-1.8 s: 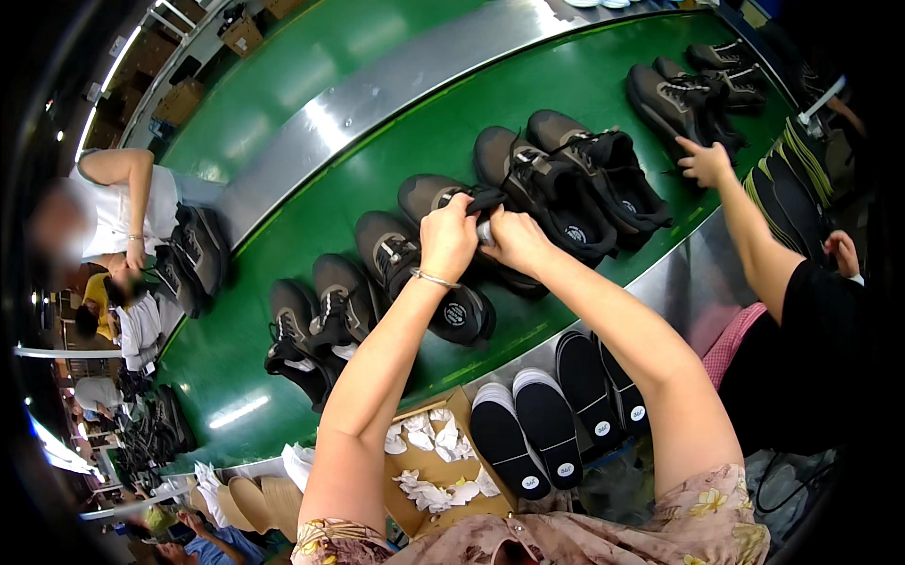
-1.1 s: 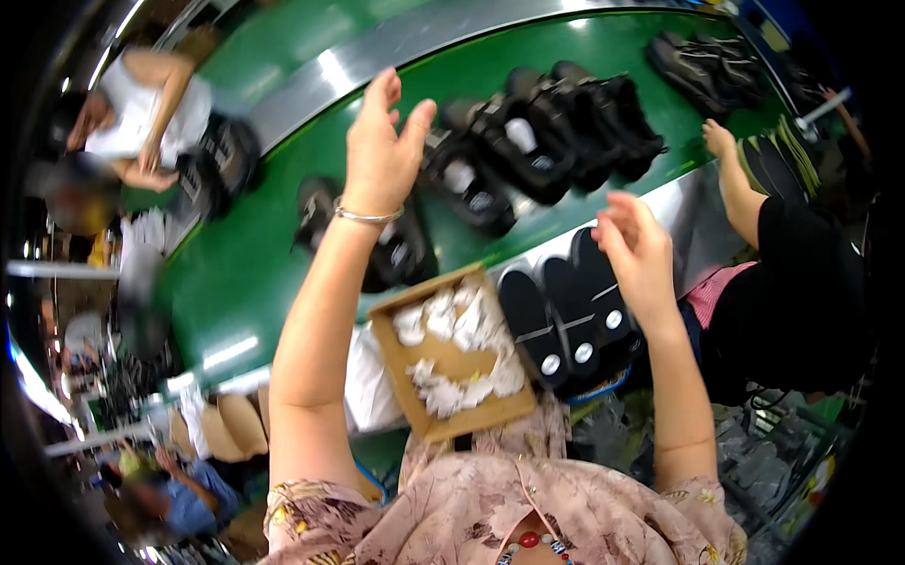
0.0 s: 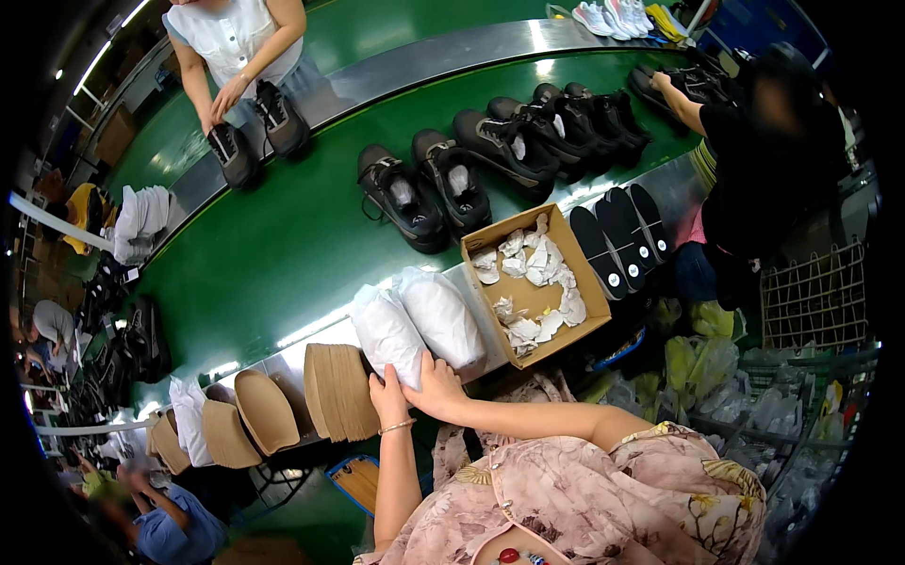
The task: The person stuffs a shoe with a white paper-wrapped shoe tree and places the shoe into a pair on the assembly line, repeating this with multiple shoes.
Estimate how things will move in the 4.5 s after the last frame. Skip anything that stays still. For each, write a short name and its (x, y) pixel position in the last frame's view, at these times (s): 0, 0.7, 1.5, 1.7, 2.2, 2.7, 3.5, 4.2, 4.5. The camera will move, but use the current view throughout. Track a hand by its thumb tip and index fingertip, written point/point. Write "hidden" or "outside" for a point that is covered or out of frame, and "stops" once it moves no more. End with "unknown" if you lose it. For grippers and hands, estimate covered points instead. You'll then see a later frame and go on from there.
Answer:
white paper-wrapped shoe tree: (387, 333) (387, 346) (509, 223) (546, 191) (641, 158) (579, 122) hidden hidden (561, 127)
left hand: (386, 364)/(383, 370) (360, 364)/(380, 359) (507, 217)/(500, 211) (546, 175)/(533, 175) (597, 129)/(569, 128) (563, 112)/(558, 108) (569, 119)/(564, 117) (567, 116)/(561, 113) (579, 100)/(561, 81)
right hand: (399, 390)/(427, 356) (411, 394)/(433, 351) (549, 260)/(522, 246) (596, 231)/(593, 208) (651, 180)/(669, 170) (585, 132)/(588, 114) (571, 147)/(565, 130) (571, 138)/(571, 125) (647, 128)/(645, 117)

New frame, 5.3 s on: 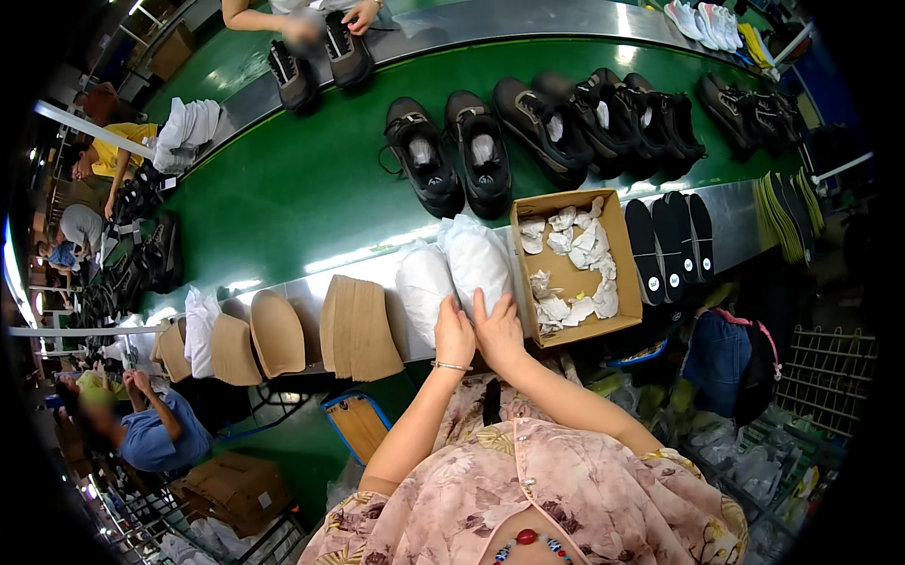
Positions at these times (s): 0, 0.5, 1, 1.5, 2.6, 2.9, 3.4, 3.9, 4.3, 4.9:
white paper-wrapped shoe tree: (477, 261) (475, 263) (466, 271) (467, 272) (540, 265) (557, 263) (567, 233) (682, 165) (738, 188) (700, 127)
white paper-wrapped shoe tree: hidden hidden hidden (439, 264) (459, 266) (470, 285) (477, 275) (487, 261) stops
left hand: (459, 311)/(452, 297) (467, 299)/(457, 296) (449, 299)/(455, 299) (452, 299)/(465, 301) (436, 294)/(447, 283) (445, 306)/(450, 304) (513, 226)/(535, 213) (659, 160)/(652, 169) (648, 129)/(640, 123) (647, 114)/(644, 95)
right hand: (485, 328)/(486, 292) (476, 317)/(500, 284) (487, 323)/(506, 297) (503, 310)/(492, 293) (558, 315)/(555, 289) (573, 323)/(575, 292) (553, 328)/(597, 285) (682, 227)/(693, 218) (732, 232)/(739, 233) (689, 157)/(704, 146)

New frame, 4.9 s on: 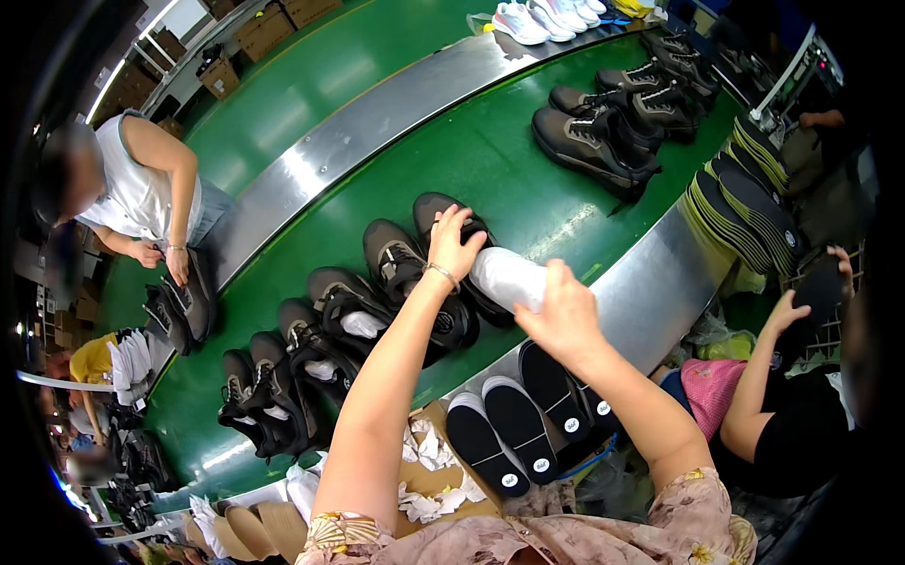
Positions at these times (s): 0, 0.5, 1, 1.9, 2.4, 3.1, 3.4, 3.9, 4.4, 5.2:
white paper-wrapped shoe tree: (511, 280) (496, 257) (472, 248) (468, 245) (469, 245) (458, 267) (458, 267) (458, 267) (458, 267) hidden
left hand: (476, 235)/(463, 209) (467, 223)/(464, 218) (466, 222)/(462, 217) (472, 221)/(470, 219) (468, 226)/(466, 218) (395, 307)/(361, 274) (235, 472)/(206, 453) (252, 514)/(240, 502) (297, 526)/(271, 509) (286, 519)/(291, 520)
right hand: (524, 307)/(547, 276) (515, 281)/(540, 252) (486, 274)/(501, 245) (479, 252)/(484, 240) (478, 261)/(481, 247) (488, 269)/(505, 245) (450, 340)/(445, 320) (332, 541)/(326, 524) (351, 535)/(341, 521) (298, 538)/(290, 517)

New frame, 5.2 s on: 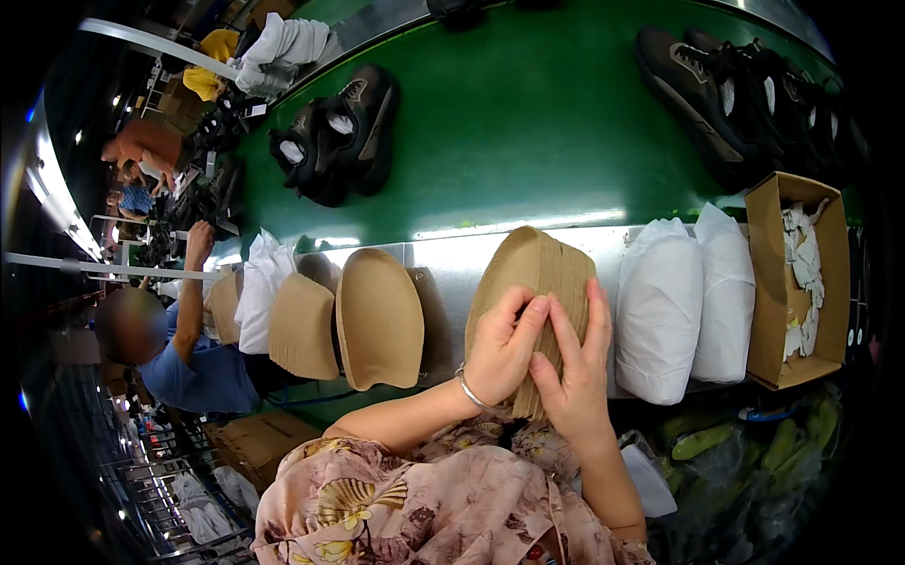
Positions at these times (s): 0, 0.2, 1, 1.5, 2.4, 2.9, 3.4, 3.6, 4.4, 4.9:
brown cardboard shoe tree: (520, 290) (516, 295) (333, 410) (562, 476) (582, 435) (603, 437) (594, 424) (583, 426) (591, 439) (590, 449)
white tissue paper sheet: hidden hidden hidden (591, 559) (628, 485) (609, 527) (547, 538) (552, 517) (543, 513) (532, 528)
stack of brown cardboard shoe trees: (534, 314) (525, 318) (528, 351) stops
left hand: (542, 302)/(542, 310) (522, 309)/(521, 322) (302, 416)/(328, 401) (545, 455)/(561, 461) (577, 415)/(583, 420) (598, 426)/(597, 432) (570, 438)/(577, 448) (564, 442)/(585, 444) (553, 464)/(566, 464) (547, 460)/(565, 462)
right hand: (531, 356)/(554, 300) (524, 357)/(534, 307) (539, 430)/(606, 345) (530, 509)/(582, 486) (618, 461)/(625, 460) (582, 515)/(591, 508) (549, 489)/(562, 483) (580, 467)/(611, 462) (574, 456)/(602, 448) (529, 479)/(622, 448)

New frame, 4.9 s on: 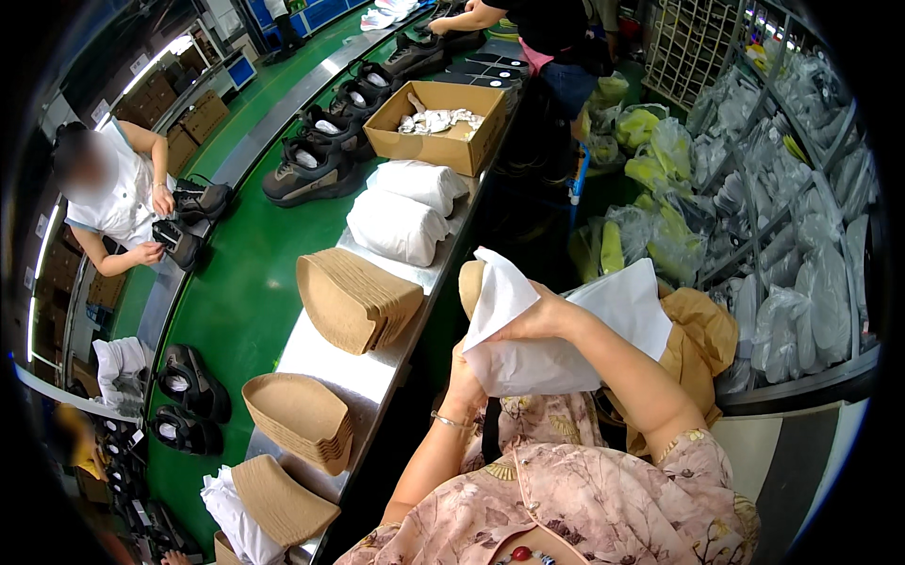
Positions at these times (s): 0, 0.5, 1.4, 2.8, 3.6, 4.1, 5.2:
brown cardboard shoe tree: (478, 294) (492, 285) (511, 269) (477, 275) (444, 252) (443, 254) (476, 226)
white tissue paper sheet: (516, 332) (535, 288) (513, 269) (480, 275) (446, 252) (445, 253) (475, 225)
left hand: (496, 345)/(500, 328) (515, 322)/(492, 281) (499, 318)/(493, 296) (454, 266)/(486, 256) (415, 268)/(460, 237) (426, 271)/(453, 243) (449, 207)/(405, 199)
right hand: (485, 347)/(485, 266) (498, 309)/(511, 237) (485, 289)/(539, 228) (552, 322)/(537, 261) (518, 288)/(520, 290) (555, 267)/(517, 259) (522, 270)/(551, 210)

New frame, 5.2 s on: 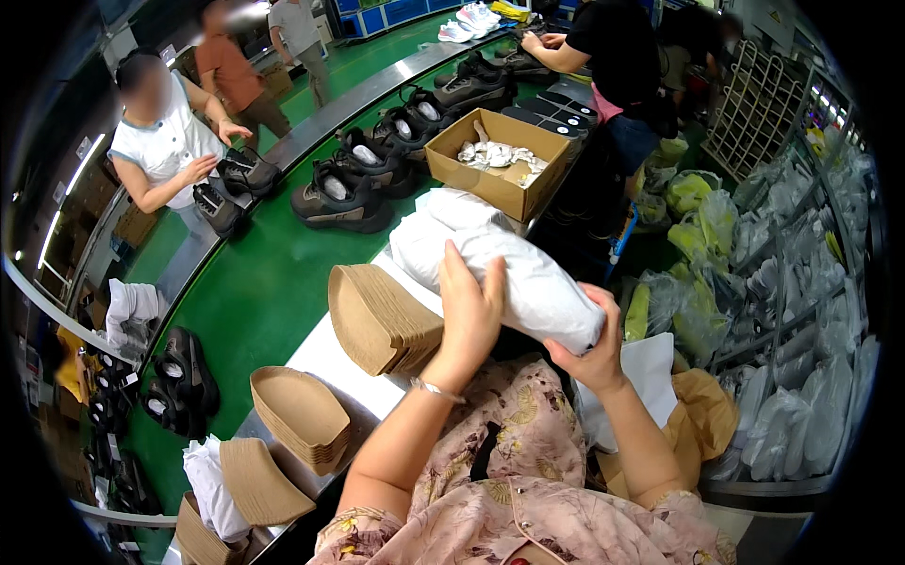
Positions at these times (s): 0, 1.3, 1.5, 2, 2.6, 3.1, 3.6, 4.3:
brown cardboard shoe tree: (516, 282) (438, 257) stops
white tissue paper sheet: (516, 282) (438, 257) stops
brown cardboard shoe tree: (300, 408) (300, 408) (300, 408) (300, 408) (310, 402) (303, 357) (550, 373) (524, 372)
left hand: (495, 259)/(454, 240) (331, 217)/(317, 218) (367, 269)/(374, 277) (279, 395)/(262, 376) (304, 414)/(281, 395) (268, 437)/(249, 412) (514, 372)/(526, 375) (494, 362)/(505, 363)
right hand: (550, 335)/(591, 286) (420, 294)/(418, 270) (388, 298)/(383, 276) (358, 325)/(356, 307) (285, 389)/(295, 403) (337, 344)/(328, 353) (626, 362)/(614, 356) (593, 378)/(608, 369)

